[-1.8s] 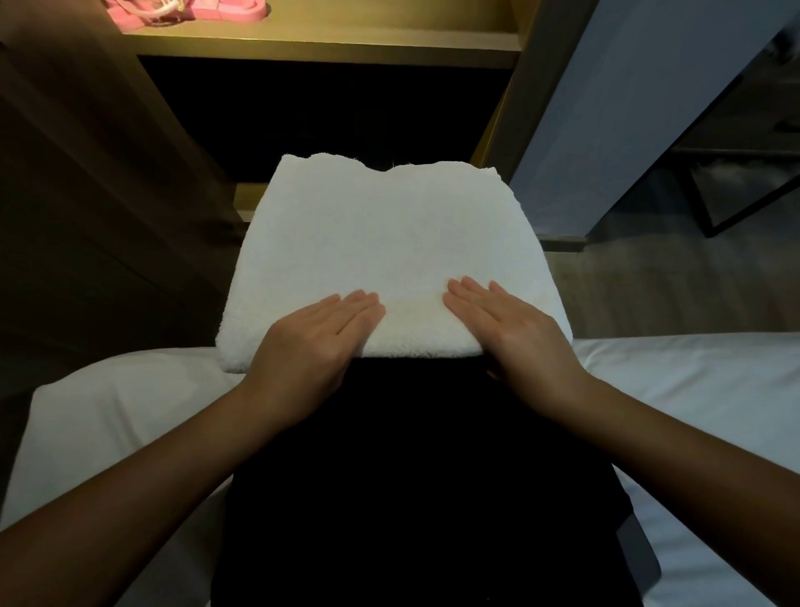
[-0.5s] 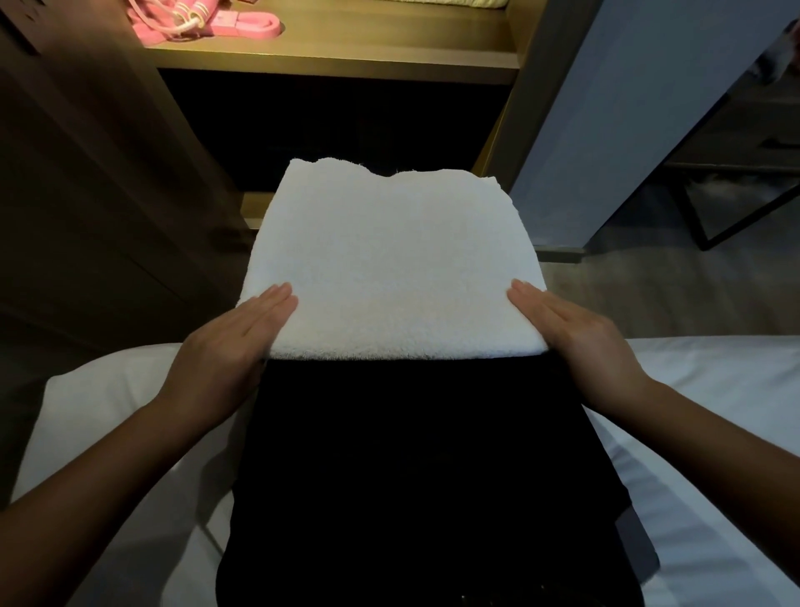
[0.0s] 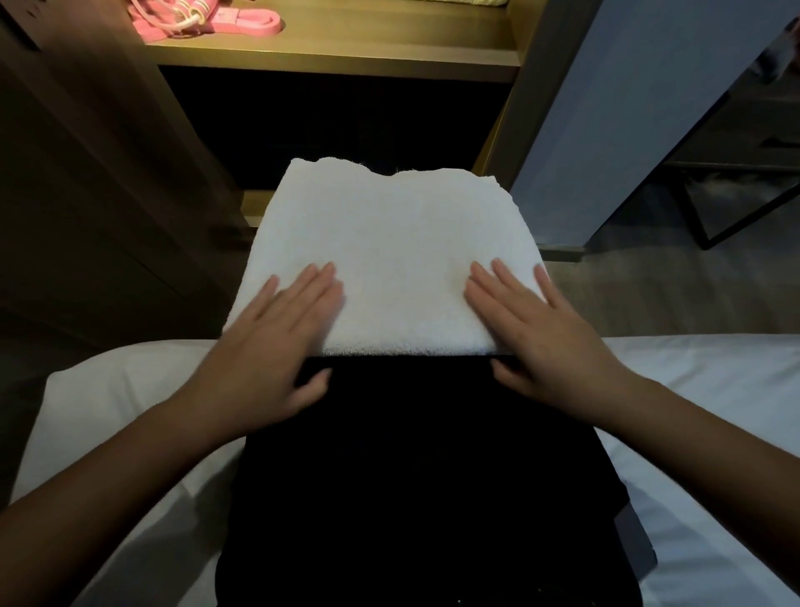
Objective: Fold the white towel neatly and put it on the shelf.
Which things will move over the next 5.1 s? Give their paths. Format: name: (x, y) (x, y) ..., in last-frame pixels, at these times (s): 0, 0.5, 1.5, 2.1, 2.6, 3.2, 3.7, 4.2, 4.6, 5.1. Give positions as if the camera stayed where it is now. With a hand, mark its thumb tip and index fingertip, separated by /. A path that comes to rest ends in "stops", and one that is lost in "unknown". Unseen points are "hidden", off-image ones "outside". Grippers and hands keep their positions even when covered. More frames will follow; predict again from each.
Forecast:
white towel: (395, 259) (396, 251) (393, 264) (398, 261) (395, 194) (393, 216) (396, 223) (402, 222) (398, 232) (392, 238)
left hand: (327, 370)/(337, 286) (382, 331)/(392, 287) (258, 320)/(259, 250) (286, 262)/(305, 220) (272, 211)/(283, 215) (261, 196)/(235, 152) (382, 216)/(376, 170) (351, 160)/(334, 117) (396, 187)/(384, 159) (311, 184)/(275, 170)
right hand: (491, 361)/(472, 282) (428, 314)/(421, 265) (521, 307)/(534, 249) (508, 266)/(496, 225) (535, 221)/(526, 232) (525, 199)/(544, 161) (435, 224)/(445, 178) (462, 172)/(483, 140) (417, 201)/(439, 165) (462, 197)/(503, 180)

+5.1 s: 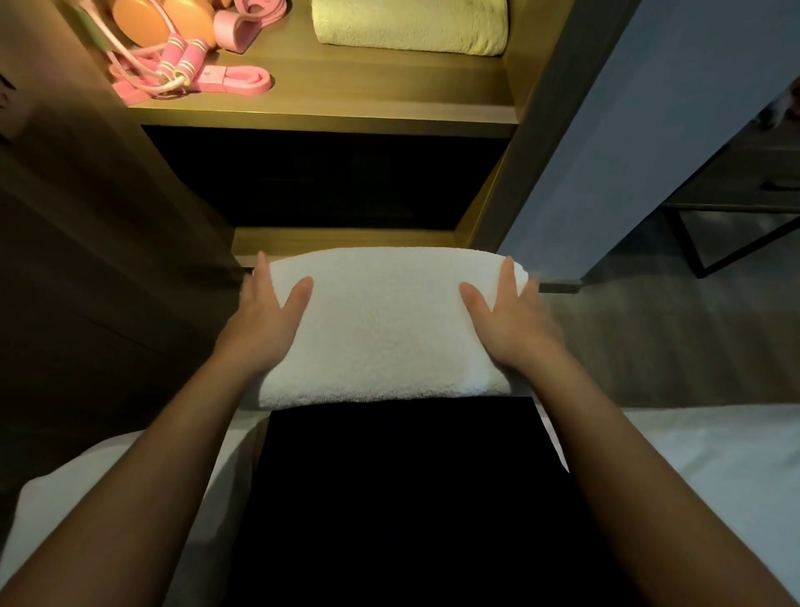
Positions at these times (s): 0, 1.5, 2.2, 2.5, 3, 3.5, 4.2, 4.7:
white towel: (390, 325) (398, 306) (396, 295) (397, 294) (391, 294) stops
left hand: (305, 277)/(266, 254) (396, 382)/(384, 279) (380, 353)/(389, 297) (387, 344)/(391, 299) (389, 340)/(393, 293) (388, 332)/(394, 285) (373, 342)/(386, 311) (335, 344)/(333, 299)
right hand: (463, 285)/(504, 259) (414, 357)/(427, 273) (435, 341)/(422, 291) (451, 338)/(444, 296) (479, 336)/(481, 295) (461, 347)/(451, 270) (446, 329)/(438, 292) (442, 335)/(437, 302)

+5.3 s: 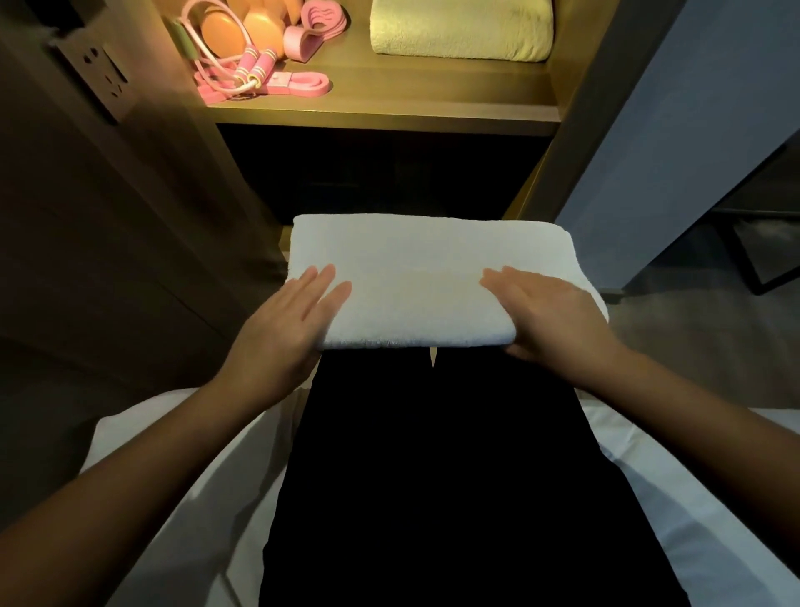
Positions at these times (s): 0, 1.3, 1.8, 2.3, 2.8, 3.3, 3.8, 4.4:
white towel: (435, 282) (448, 119) (453, 45) (455, 33) (461, 33) (462, 44) (465, 34) (465, 34)
left hand: (333, 335)/(341, 288) (342, 104)/(348, 125) (356, 36)/(351, 69) (412, 89)/(403, 37) (440, 45)/(431, 23) (436, 49)/(413, 26) (445, 39)/(433, 5) (459, 39)/(451, 8)
right hand: (492, 345)/(486, 282) (559, 133)/(553, 147) (549, 57)/(554, 66) (486, 110)/(480, 44) (483, 50)/(482, 30) (478, 58)/(495, 38) (483, 37)/(495, 17) (488, 28)/(495, 5)

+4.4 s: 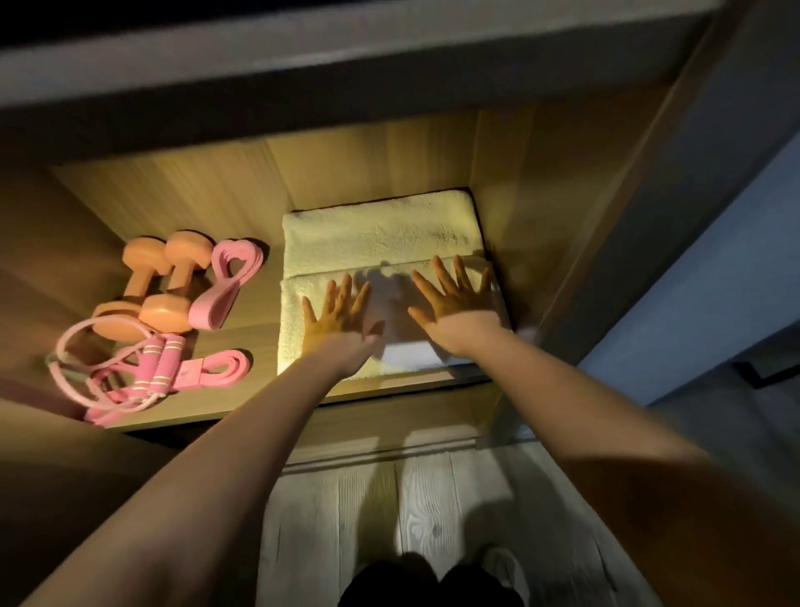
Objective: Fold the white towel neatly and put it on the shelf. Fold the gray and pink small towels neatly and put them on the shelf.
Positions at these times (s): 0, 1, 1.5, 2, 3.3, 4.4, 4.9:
small pink towel: hidden outside outside outside outside outside (544, 394)
small gray textured towel: hidden outside outside outside outside outside (525, 556)
left hand: (382, 320)/(367, 280) outside outside outside outside (775, 588)/(727, 476) (459, 492)/(445, 417)
right hand: (411, 306)/(414, 268) outside outside outside outside outside/(797, 370) (571, 356)/(512, 324)

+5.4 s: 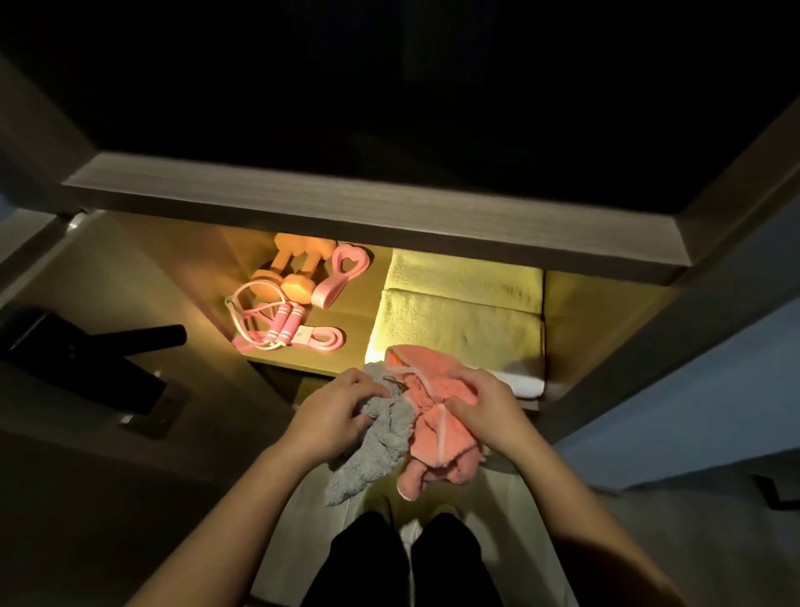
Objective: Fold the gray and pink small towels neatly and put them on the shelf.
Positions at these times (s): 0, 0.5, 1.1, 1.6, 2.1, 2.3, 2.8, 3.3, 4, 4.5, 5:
small pink towel: (435, 419) (434, 490) outside (413, 570) stops
small gray textured towel: (372, 444) (344, 543) outside outside outside outside outside (375, 586) (439, 564) (433, 440) (450, 364)
left hand: (373, 416)/(391, 391) (333, 524)/(357, 511) outside outside outside outside (305, 586)/(332, 605) (344, 555)/(373, 559) (369, 451)/(381, 449) (367, 364)/(374, 373) (415, 336)/(405, 303)
right hand: (447, 399)/(436, 373) (427, 552)/(423, 517) outside outside outside outside outside (420, 546)/(416, 552) (476, 542)/(510, 554) (526, 397)/(523, 416) (497, 334)/(519, 313)

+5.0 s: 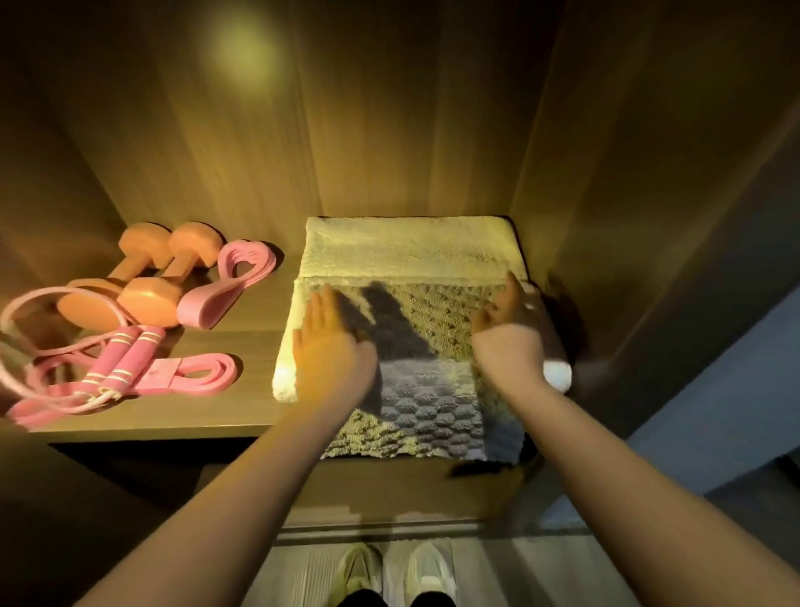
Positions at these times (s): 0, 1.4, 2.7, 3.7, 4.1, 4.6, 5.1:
small gray textured towel: (419, 369) (411, 360) (419, 359) (412, 329) (410, 330) (409, 325) (414, 371)
left hand: (354, 334)/(331, 286) (329, 452)/(330, 460) (288, 325)/(286, 343) (324, 290)/(320, 296) (327, 291)/(319, 292) (314, 272)/(303, 264) (252, 324)/(251, 322)
right hand: (482, 307)/(506, 272) (500, 440)/(502, 450) (548, 329)/(554, 353) (494, 295)/(502, 301) (491, 296)/(499, 291) (501, 282)/(509, 276) (579, 339)/(586, 336)

